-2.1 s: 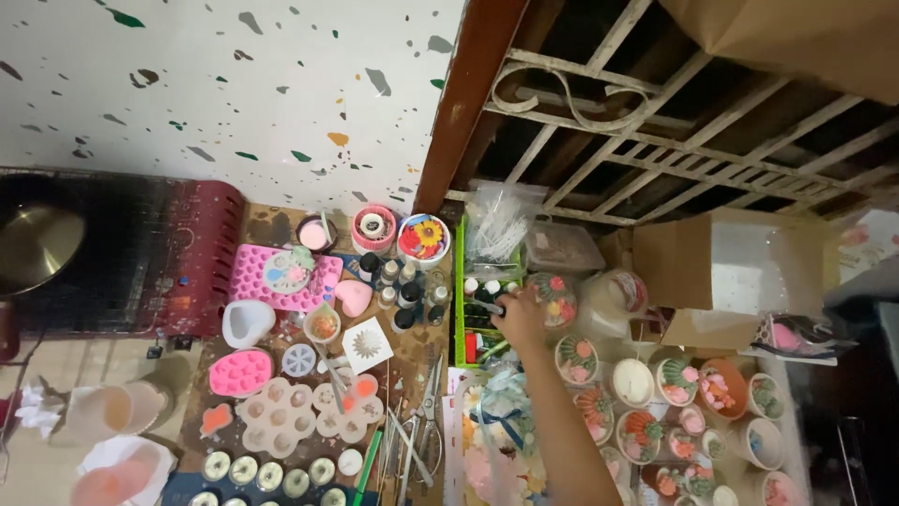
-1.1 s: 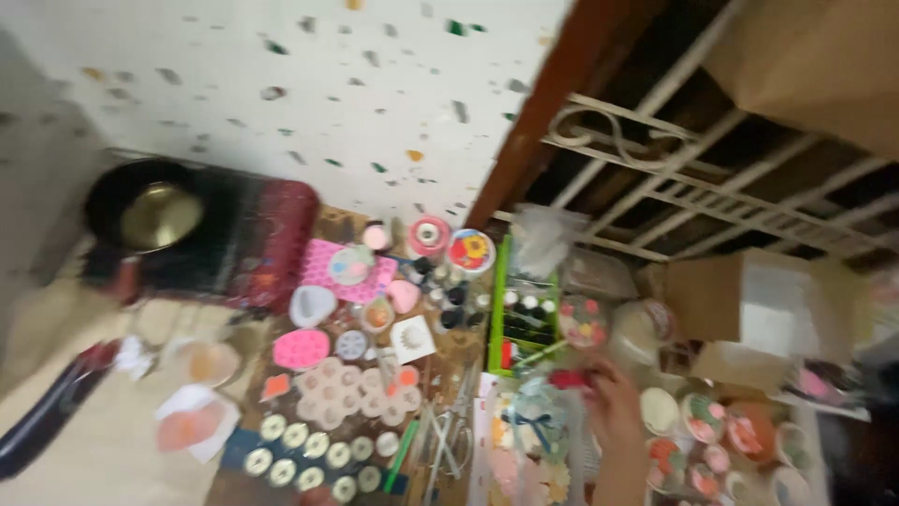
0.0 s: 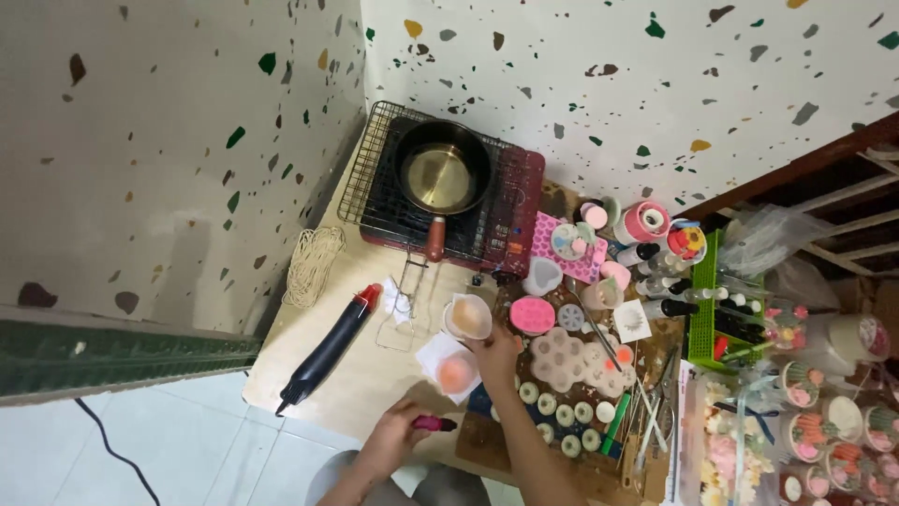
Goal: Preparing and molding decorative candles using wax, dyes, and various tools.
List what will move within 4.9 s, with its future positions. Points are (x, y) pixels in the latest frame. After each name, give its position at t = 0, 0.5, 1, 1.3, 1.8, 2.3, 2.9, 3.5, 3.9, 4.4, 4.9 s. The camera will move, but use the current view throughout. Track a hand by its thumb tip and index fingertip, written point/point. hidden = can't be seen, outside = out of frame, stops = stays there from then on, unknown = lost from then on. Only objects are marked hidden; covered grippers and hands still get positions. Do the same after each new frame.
small red dye bottle: (428, 423) (434, 428) (433, 437) (436, 443) (431, 448) (429, 444) (425, 424) (413, 417) (428, 403) (445, 423) (451, 409)
black bottle cap: (448, 424) (453, 434) (454, 443) (457, 448) (452, 453) (450, 450) (446, 423) (428, 407) (436, 391) (465, 417) (471, 408)
translucent cup with pale peach wax: (468, 318) (475, 311) (481, 398) (478, 396) (481, 384) (485, 384) (496, 329) (479, 300) (476, 307) stops
left hand: (428, 433)/(428, 419) (430, 438)/(437, 426) (431, 445)/(436, 433) (433, 450)/(437, 437) (432, 455)/(433, 441) (430, 452)/(433, 439) (424, 436)/(428, 424) (409, 426)/(416, 417) (423, 415)/(425, 399) (440, 431)/(445, 416) (452, 424)/(455, 404)
right hand: (465, 339)/(479, 324) (489, 328)/(503, 325) (493, 394)/(497, 383) (482, 384)/(482, 376) (491, 366)/(484, 365) (489, 364)/(495, 360) (512, 336)/(518, 332) (492, 322)/(503, 318) (474, 425)/(479, 414) (462, 412)/(464, 413) (475, 401)/(474, 409)

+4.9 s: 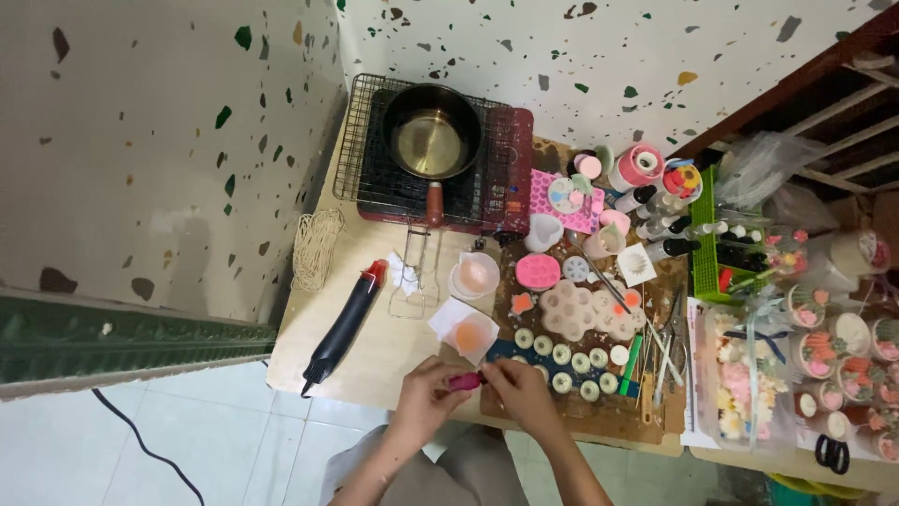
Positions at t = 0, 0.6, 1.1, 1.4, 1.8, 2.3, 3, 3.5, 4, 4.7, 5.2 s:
small red dye bottle: (464, 381) (532, 332) (493, 350) (481, 349) (474, 361) (460, 340) (459, 334) (460, 333) (461, 333) (573, 329) (735, 305)
black bottle cap: (483, 377) (499, 360) (514, 345) (500, 347) (492, 356) (532, 346) (525, 363) (526, 360) (505, 343) (606, 337) (762, 312)
left hand: (467, 395)/(468, 375) (417, 338)/(459, 323) (484, 370)/(480, 343) (477, 357)/(481, 339) (468, 356)/(474, 348) (462, 343)/(459, 345) (457, 341)/(452, 341) (465, 338)/(455, 336) (449, 330)/(448, 339) (554, 320)/(551, 331) (719, 297)/(715, 307)
right hand: (486, 369)/(486, 377) (552, 326)/(547, 324) (515, 327)/(516, 352) (509, 335)/(505, 355) (497, 352)/(491, 351) (532, 351)/(527, 342) (529, 360)/(526, 354) (525, 363)/(525, 354) (502, 355)/(508, 336) (602, 344)/(605, 325) (763, 327)/(763, 307)

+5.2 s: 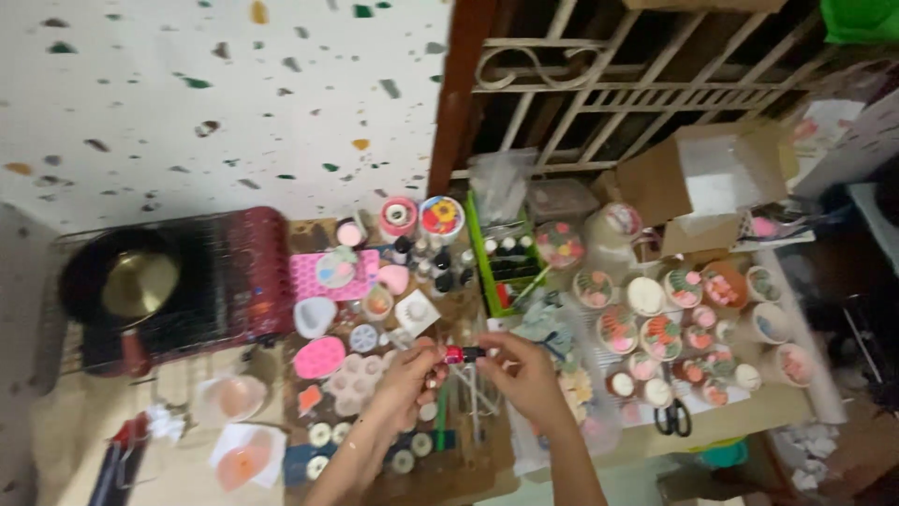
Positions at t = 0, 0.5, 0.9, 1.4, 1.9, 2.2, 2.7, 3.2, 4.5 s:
small red dye bottle: (452, 354) (502, 307) (528, 256) hidden hidden hidden hidden hidden hidden
black bottle cap: (473, 353) (522, 306) hidden hidden hidden hidden hidden hidden hidden
translucent cup with orange-pink wax: (244, 460) (244, 460) (244, 460) (244, 460) (244, 460) (244, 460) (266, 468) (285, 470) (287, 473)
thin metal stirring tool: hidden hidden hidden hidden (409, 333) (412, 331) (229, 475) (236, 487) (235, 491)
left hand: (440, 350)/(442, 361) (496, 317)/(498, 316) (459, 271)/(512, 273) (428, 402)/(435, 404) outside outside outside/(225, 468) (263, 502)/(249, 463) (264, 500)/(255, 462)
right hand: (477, 369)/(476, 347) (530, 304)/(525, 299) (537, 253)/(539, 246) (519, 273)/(521, 270) (418, 350)/(427, 344) (417, 326)/(425, 324) (240, 480)/(241, 469) (242, 500)/(240, 488) (240, 505)/(241, 495)

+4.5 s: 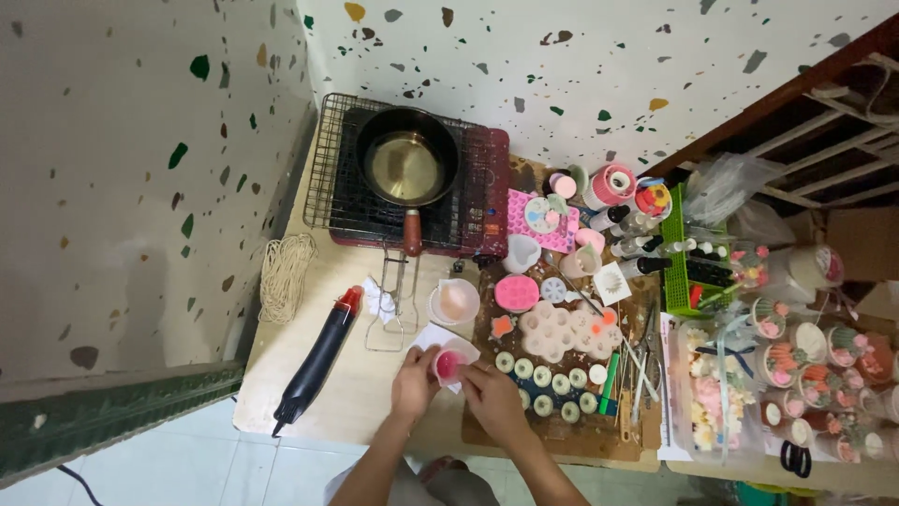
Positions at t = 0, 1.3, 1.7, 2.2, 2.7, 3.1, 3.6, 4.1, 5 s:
translucent cup with orange-pink wax: (449, 365) (449, 362) (449, 361) (449, 355) (444, 357) (458, 371) (522, 420) (494, 388) (455, 358)
black heat gun with red nozzle: (317, 360) (317, 360) (317, 360) (317, 360) (317, 360) (317, 360) (317, 360) (319, 346) (374, 462)
thin metal stirring tool: (457, 368) (457, 368) (459, 366) (467, 376) (584, 315) hidden hidden hidden hidden
left hand: (439, 381)/(439, 347) (439, 379)/(440, 345) (435, 377)/(438, 343) (443, 373)/(433, 340) (445, 368)/(433, 336) (448, 376)/(446, 333) (502, 430)/(515, 377) (351, 378)/(324, 352) (330, 470)/(338, 446)
right hand: (462, 382)/(459, 373) (463, 383)/(460, 375) (464, 376)/(459, 367) (481, 406)/(472, 388) (591, 317)/(585, 314) (566, 310)/(575, 305) (497, 445)/(512, 377) (464, 401)/(489, 369) (405, 460)/(398, 429)

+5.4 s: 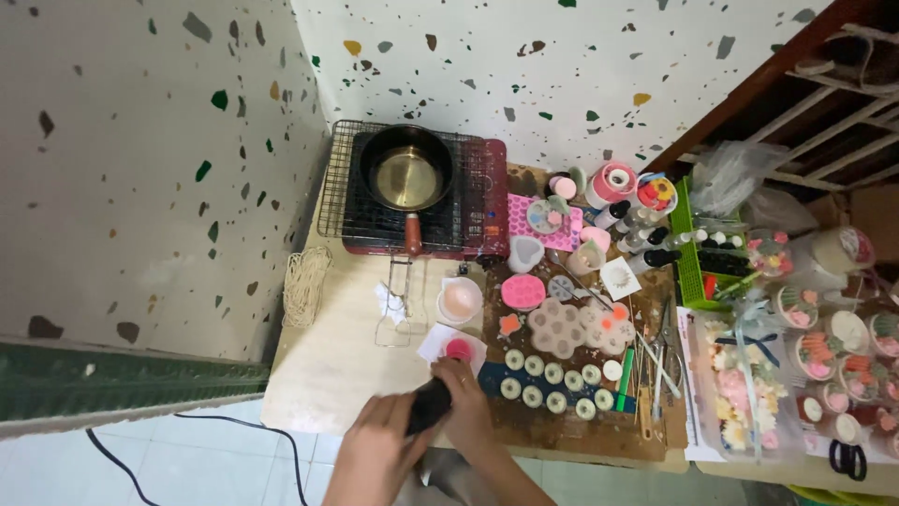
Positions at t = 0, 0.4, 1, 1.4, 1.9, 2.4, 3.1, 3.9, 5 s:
black heat gun with red nozzle: (426, 405) (474, 351) (491, 331) stops
left hand: (422, 436)/(409, 396) (469, 371)/(466, 342) (489, 351)/(491, 318) (488, 346)/(489, 316) stops
right hand: (433, 401)/(434, 373) (456, 358)/(465, 337) (471, 351)/(482, 344) (464, 345)/(477, 329) (466, 343)/(478, 334) (467, 346)/(478, 339) (469, 341)/(481, 334) stops

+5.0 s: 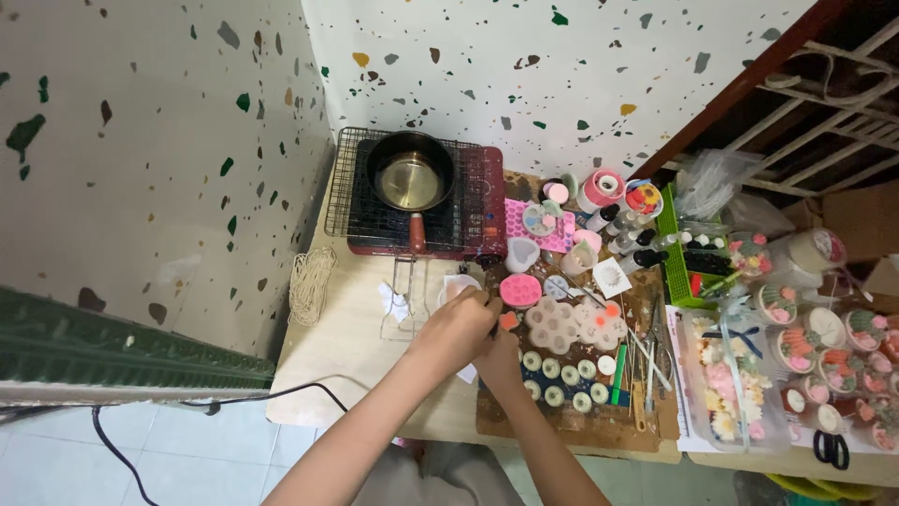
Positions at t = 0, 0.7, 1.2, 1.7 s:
black heat gun with red nozzle: (492, 325) (492, 325) (409, 414) (293, 429)
left hand: (486, 334)/(493, 312) (486, 336)/(494, 311) (411, 462)/(396, 395) (312, 487)/(295, 459)
right hand: (464, 340)/(479, 328) (466, 340)/(478, 337) (430, 392)/(424, 366) (471, 380)/(487, 347)

